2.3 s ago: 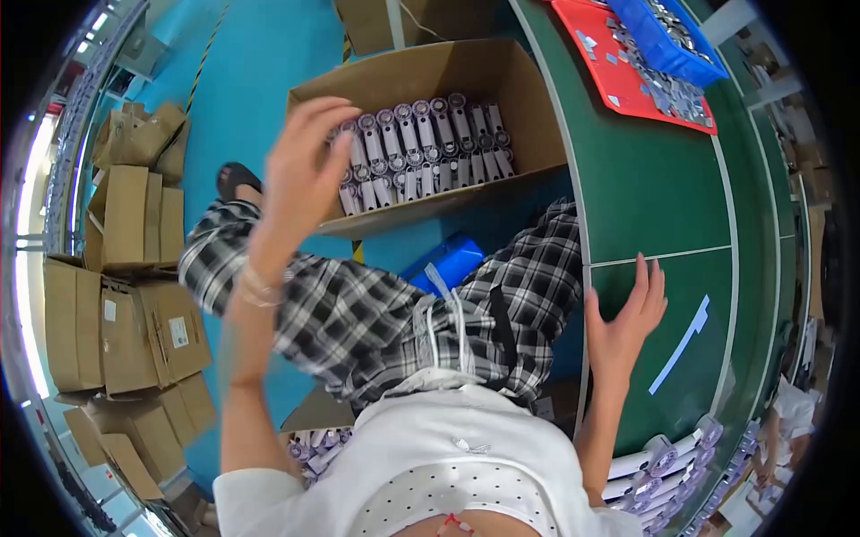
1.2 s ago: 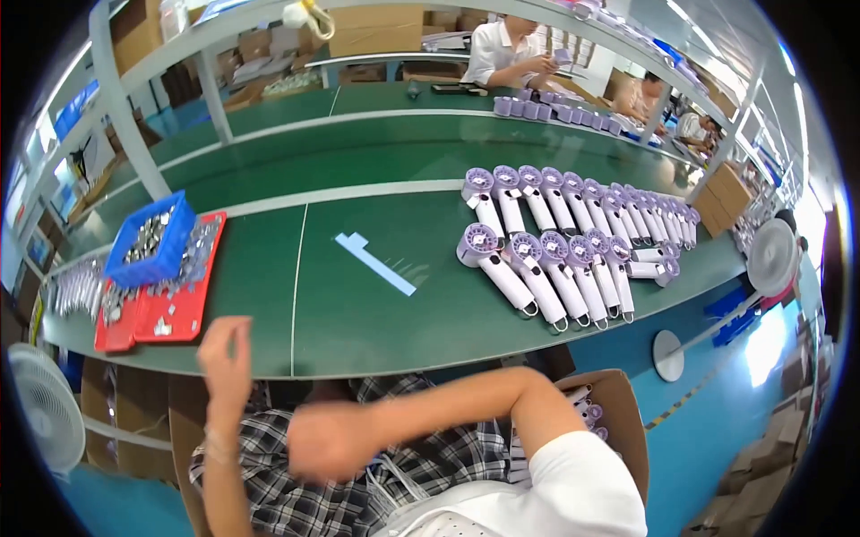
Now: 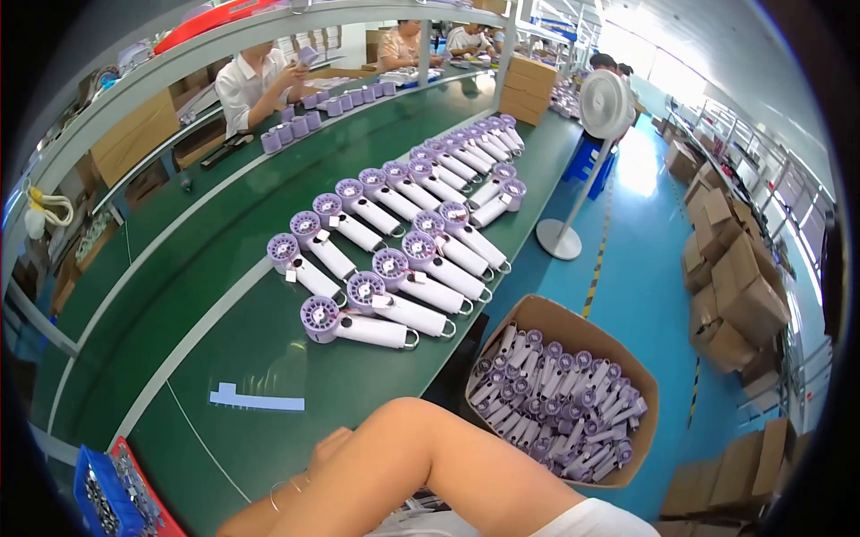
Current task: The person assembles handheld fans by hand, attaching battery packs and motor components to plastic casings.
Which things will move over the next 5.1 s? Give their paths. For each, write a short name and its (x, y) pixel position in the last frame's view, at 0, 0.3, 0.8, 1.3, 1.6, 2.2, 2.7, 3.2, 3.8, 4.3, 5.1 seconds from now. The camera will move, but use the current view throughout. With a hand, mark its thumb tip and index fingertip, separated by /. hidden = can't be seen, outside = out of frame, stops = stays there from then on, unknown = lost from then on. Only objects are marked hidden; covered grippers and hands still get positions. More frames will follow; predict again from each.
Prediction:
purple and white handheld fan: (355, 328) (355, 328) (355, 328) (355, 328) (352, 334) (346, 350) (301, 424) (277, 464) (284, 468) stops
purple and white handheld fan: (395, 307) (395, 307) (395, 307) (395, 307) (385, 319) (351, 345) (281, 415) (235, 456) (238, 440) (244, 437) (245, 439)
left hand: (345, 435)/(346, 428) (374, 455)/(377, 451) (381, 462)/(385, 458) (356, 463)/(356, 448) (336, 454)/(310, 422) (274, 441)/(247, 417) (217, 448)/(192, 423) (229, 468)/(201, 449) (230, 462)/(217, 456) stops

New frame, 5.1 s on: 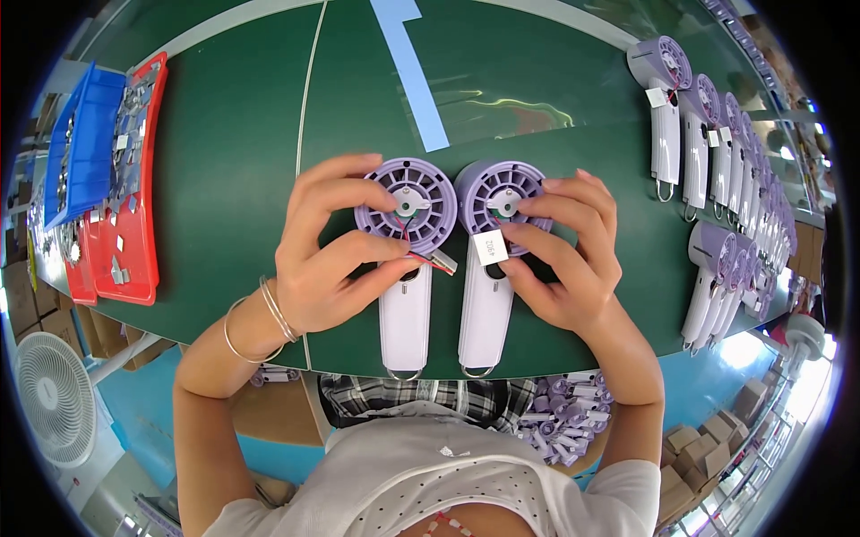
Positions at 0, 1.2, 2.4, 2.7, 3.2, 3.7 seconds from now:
purple and white handheld fan: (406, 266) (384, 312) (414, 202) (368, 223) (351, 244) (347, 241)
purple and white handheld fan: (490, 263) (485, 290) (487, 218) (465, 234) (450, 248) (452, 241)
left hand: (406, 263)/(393, 252) (396, 282)/(380, 281) (410, 241)/(404, 127) (396, 251)/(387, 133) (387, 262)/(368, 147) (387, 264)/(374, 149)
right hand: (503, 261)/(509, 231) (501, 276)/(508, 249) (485, 250)/(525, 133) (476, 259)/(519, 141) (462, 262)/(499, 154) (466, 258)/(512, 139)

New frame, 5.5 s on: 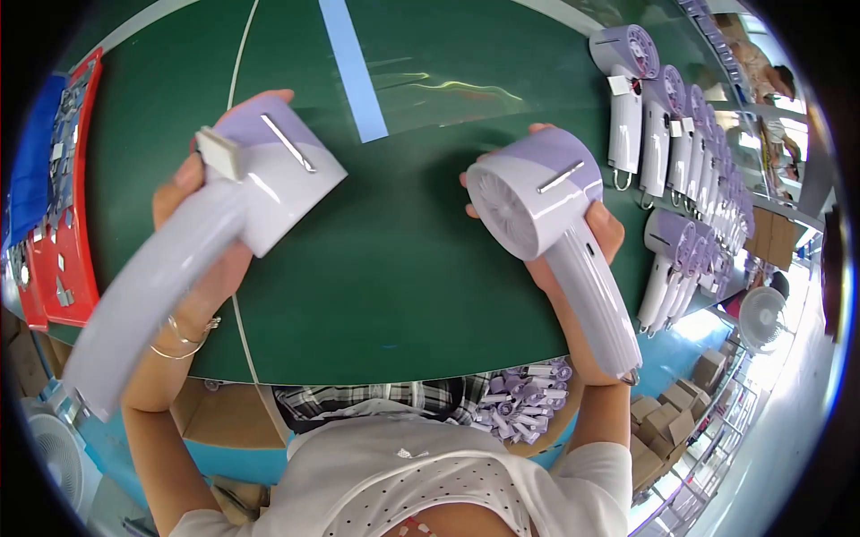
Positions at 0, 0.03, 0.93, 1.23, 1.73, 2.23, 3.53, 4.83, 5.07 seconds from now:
purple and white handheld fan: (215, 222) (216, 214) (335, 264) (335, 252) (338, 283) (357, 309) stops
purple and white handheld fan: (562, 235) (567, 234) (485, 264) (476, 270) (450, 282) (464, 310) stops
left hand: (188, 147)/(275, 100) (187, 139)/(279, 99) (337, 282)/(321, 164) (341, 260)/(355, 197) (322, 300)/(298, 175) unknown
right hand: (600, 210)/(525, 122) (604, 206)/(528, 120) (446, 273)/(514, 157) (449, 273)/(513, 133) (406, 287)/(481, 140) outside/(586, 455) (610, 310)/(664, 256) (578, 523)/(640, 530) unknown

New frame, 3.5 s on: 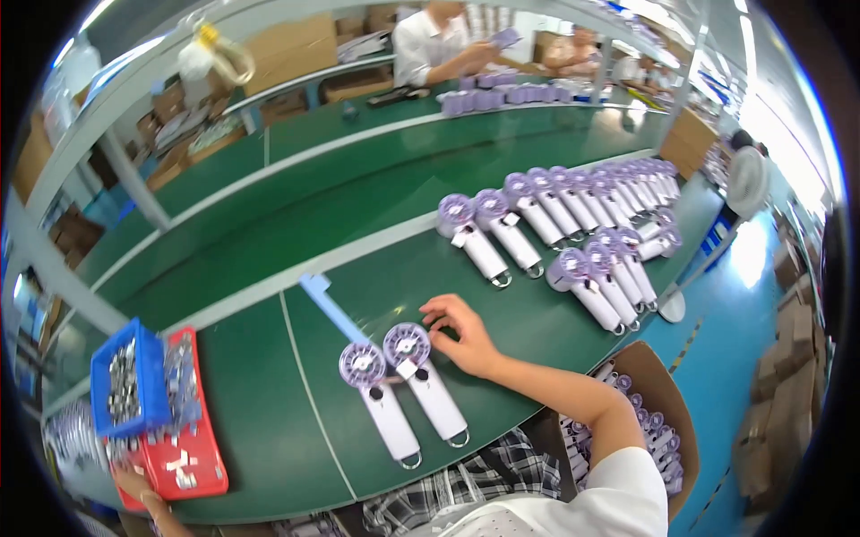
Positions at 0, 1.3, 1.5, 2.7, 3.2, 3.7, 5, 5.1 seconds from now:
purple and white handheld fan: (379, 399) (379, 399) (379, 399) (371, 389) (372, 389) (363, 382) (361, 402) (361, 401)
spiked round metal plate: hidden (159, 441) (329, 388) (414, 348) stops
spiked round metal plate: hidden (174, 419) (336, 382) hidden hidden (480, 410) (389, 360) (390, 364)
spiked round metal plate: hidden (182, 420) (337, 389) hidden hidden hidden (288, 371) (288, 371)
left hand: (118, 459)/(110, 453) (160, 457)/(158, 454) (308, 408)/(304, 402) (416, 416)/(415, 411) (416, 416)/(414, 409) (410, 403)/(406, 394) (338, 402)/(332, 391) (340, 402)/(334, 390)
right hand: (432, 335)/(422, 311) (425, 376)/(419, 354) (363, 399)/(344, 373) (396, 346)/(392, 335) (389, 350)/(385, 340) (395, 336)/(391, 315) (342, 369)/(336, 355) (342, 372)/(336, 361)

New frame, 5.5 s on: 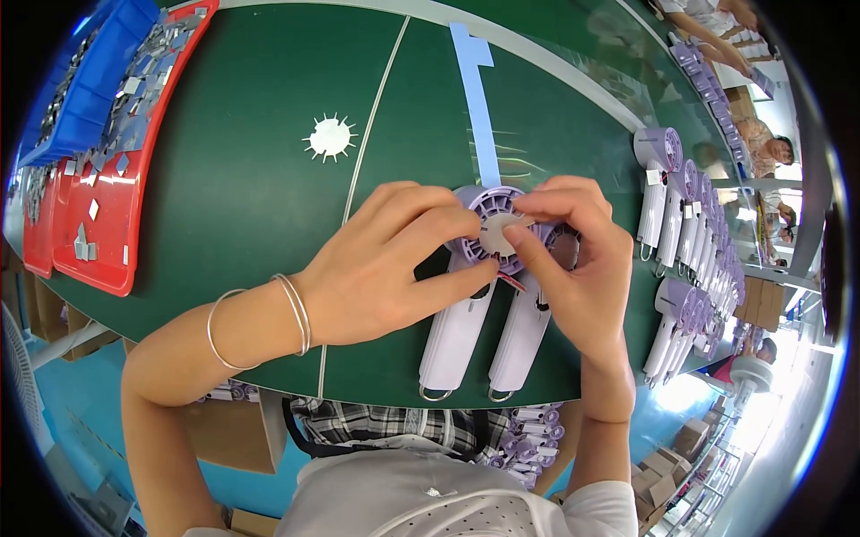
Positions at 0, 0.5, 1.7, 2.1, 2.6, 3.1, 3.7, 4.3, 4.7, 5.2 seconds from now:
purple and white handheld fan: (469, 289) (474, 294) (501, 294) (558, 321) (536, 331) (460, 290) (364, 264) stops
purple and white handheld fan: (529, 306) (529, 306) (529, 306) (536, 296) (530, 297) (494, 280) (466, 266) (473, 275) (478, 283) (470, 286)
spiked round metal plate: (564, 250) (564, 250) (564, 250) (573, 250) (560, 254) (488, 222) stops
spiked round metal plate: (500, 235) (500, 231) (501, 230) (496, 227) (351, 210) stops
clear sheet with blue pad strip: (477, 103) (477, 103) (477, 103) (477, 103) (477, 103) (477, 103) (483, 145) (462, 133) stops
small blue square pad: hidden hidden hidden hidden hidden (569, 44) (461, 70) (453, 79) (463, 76) (476, 192)
left hand: (451, 284)/(480, 275) (451, 285)/(493, 277) (481, 277)/(544, 262) (552, 311)/(619, 280) (545, 439)/(601, 423) (486, 418)/(547, 391) (391, 366)/(435, 325) (382, 352)/(423, 315) (389, 346)/(428, 310) (404, 330)/(433, 305)
right hand: (510, 236)/(518, 210) (512, 243)/(530, 219) (620, 241)/(646, 200) (671, 287)/(669, 228) (666, 311)/(666, 254) (618, 219)/(621, 175) (487, 93)/(489, 69) (460, 76)/(462, 71) (471, 69)/(471, 70) (475, 185)/(490, 156)

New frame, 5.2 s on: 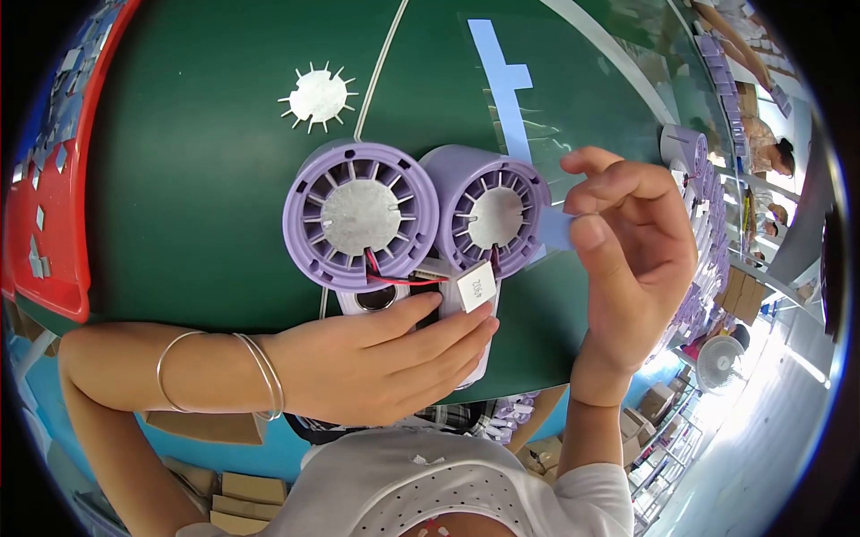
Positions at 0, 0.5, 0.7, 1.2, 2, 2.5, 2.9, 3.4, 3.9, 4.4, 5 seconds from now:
purple and white handheld fan: (368, 273) (366, 275) (365, 274) (364, 273) (361, 268) (361, 277) (360, 281) (362, 284) (351, 289) stops
purple and white handheld fan: (473, 270) (471, 275) (470, 274) (468, 273) (467, 267) (467, 275) (469, 280) (468, 281) (462, 283) (444, 302) (480, 242)
clear sheet with blue pad strip: (508, 107) (508, 107) (508, 107) (508, 107) (508, 107) (508, 107) (508, 107) (507, 96) (354, 118) stops
small blue square pad: (555, 228) (463, 244) (469, 236) (482, 227) (487, 227) (487, 227) (487, 227) (487, 227) (487, 227) hidden hidden
small blue square pad: (519, 77) (519, 77) (519, 77) (519, 77) (519, 77) (519, 77) (515, 79) (534, 81) (552, 102) (391, 258) (379, 228)
left hand: (429, 373)/(464, 343) (410, 377)/(447, 346) (412, 377)/(446, 345) (417, 372)/(446, 343) (417, 372)/(449, 342) (392, 395)/(432, 365) (388, 399)/(428, 371) (389, 399)/(425, 370) (378, 401)/(415, 371) (371, 407)/(404, 375) (369, 401)/(399, 369)
right hand: (564, 227)/(586, 184) (474, 244)/(498, 206) (477, 233)/(498, 201) (490, 230)/(512, 201) (528, 222)/(539, 191) (492, 115)/(507, 75) (498, 82)/(506, 75) (520, 79)/(524, 77) (522, 106)/(527, 92) (289, 306)/(268, 266) (293, 256)/(265, 232)

